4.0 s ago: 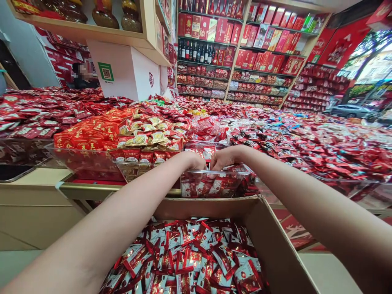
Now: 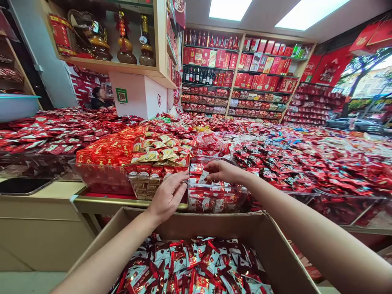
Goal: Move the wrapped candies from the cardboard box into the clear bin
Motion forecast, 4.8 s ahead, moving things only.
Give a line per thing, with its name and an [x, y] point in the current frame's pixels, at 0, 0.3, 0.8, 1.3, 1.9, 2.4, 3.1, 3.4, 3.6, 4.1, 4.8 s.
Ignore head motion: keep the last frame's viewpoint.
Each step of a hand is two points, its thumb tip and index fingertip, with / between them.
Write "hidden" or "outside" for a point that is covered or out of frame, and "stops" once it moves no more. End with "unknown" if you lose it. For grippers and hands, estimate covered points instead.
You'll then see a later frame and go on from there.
red and white wrapped candy: [204, 176] [196, 177] [195, 181] [195, 181] hidden hidden hidden hidden hidden hidden hidden
left hand: [185, 185]/[192, 177] [184, 187]/[191, 177] [185, 188]/[192, 177] [185, 188]/[192, 177] [185, 187]/[192, 177] [185, 187]/[191, 177] [199, 176]/[201, 178] [207, 177]/[200, 181] [211, 184]/[200, 185] [209, 194]/[197, 187] [208, 191]/[200, 186]
right hand: [207, 178]/[205, 173] [202, 180]/[199, 176] [200, 185]/[198, 184] [200, 185]/[202, 184] [199, 194]/[200, 187] [203, 187]/[203, 184] [205, 189]/[204, 185] [205, 188]/[200, 186] [203, 187]/[202, 187] [203, 187]/[203, 188] outside/[212, 266]

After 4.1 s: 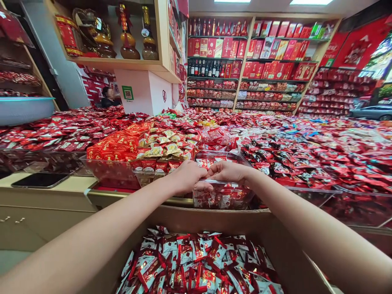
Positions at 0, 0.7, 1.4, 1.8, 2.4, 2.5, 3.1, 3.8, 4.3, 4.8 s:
red and white wrapped candy: hidden hidden hidden hidden outside [208, 260] [213, 221] [221, 169] [226, 172] [220, 179]
left hand: [213, 190]/[201, 182] [212, 186]/[204, 181] [214, 185]/[206, 182] [215, 185]/[207, 183] [216, 186]/[205, 184] [216, 186]/[205, 184] [215, 185]/[205, 183] [214, 187]/[202, 185] [209, 177]/[206, 185] [208, 177]/[205, 185]
right hand: [207, 182]/[208, 184] [230, 290]/[218, 260] outside outside outside [209, 253]/[208, 255] [218, 209]/[217, 214] [227, 168]/[225, 165] [231, 168]/[228, 168] [227, 179]/[217, 171]

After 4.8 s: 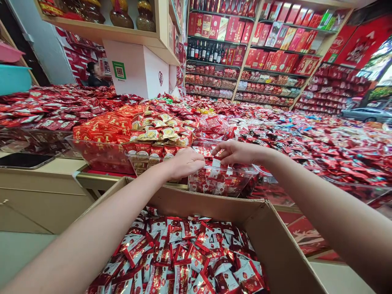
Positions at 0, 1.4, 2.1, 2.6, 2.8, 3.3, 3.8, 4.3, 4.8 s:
red and white wrapped candy: hidden hidden hidden hidden hidden [201, 240] [215, 196] [220, 179] [236, 178]
left hand: [204, 163]/[200, 172] [222, 169]/[205, 176] [225, 170]/[204, 176] [227, 172]/[205, 176] [227, 171]/[206, 176] [226, 170]/[205, 176] [224, 167]/[204, 176] [224, 179]/[204, 175] [224, 177]/[207, 175]
right hand: [223, 166]/[213, 158] [216, 169]/[217, 172] [241, 229]/[232, 226] [227, 242]/[224, 233] [210, 243]/[212, 234] [203, 241]/[208, 236] [224, 195]/[224, 191] [233, 183]/[236, 185] [246, 177]/[242, 166]

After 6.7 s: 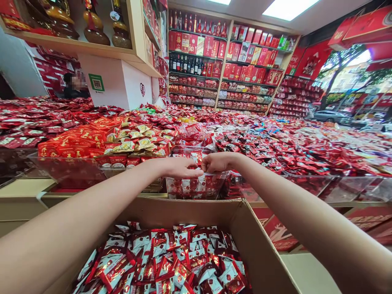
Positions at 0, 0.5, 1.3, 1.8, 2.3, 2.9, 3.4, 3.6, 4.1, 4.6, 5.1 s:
red and white wrapped candy: hidden hidden hidden hidden hidden [185, 225] [189, 247] [213, 200] [211, 159] [212, 170] hidden
left hand: [204, 174]/[200, 170] [196, 174]/[194, 177] [192, 179]/[193, 178] [200, 181]/[200, 181] [199, 181]/[202, 179] [199, 181]/[200, 179] [199, 181]/[200, 179] [199, 182]/[200, 179] [199, 180]/[199, 179] stops
right hand: [210, 173]/[206, 173] [210, 177]/[203, 178] [206, 177]/[200, 177] [202, 168]/[202, 168] [198, 249]/[197, 237] [190, 220]/[189, 217] [191, 238]/[178, 227] [212, 193]/[199, 192] [213, 151]/[212, 151] [218, 171]/[212, 172] [220, 172]/[215, 174]

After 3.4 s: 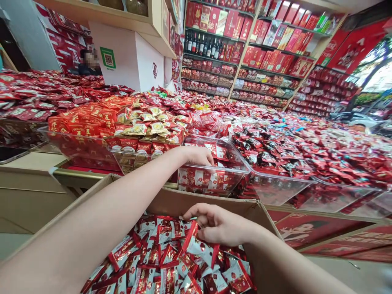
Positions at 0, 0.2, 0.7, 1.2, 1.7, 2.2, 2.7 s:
red and white wrapped candy: [201, 246] [235, 200] [231, 151] [229, 164] hidden hidden hidden
right hand: [204, 236]/[189, 222] [233, 191]/[218, 188] [235, 142]/[232, 143] [236, 166]/[229, 166] [238, 167]/[232, 169] [234, 173]/[232, 171] [226, 180]/[226, 173]

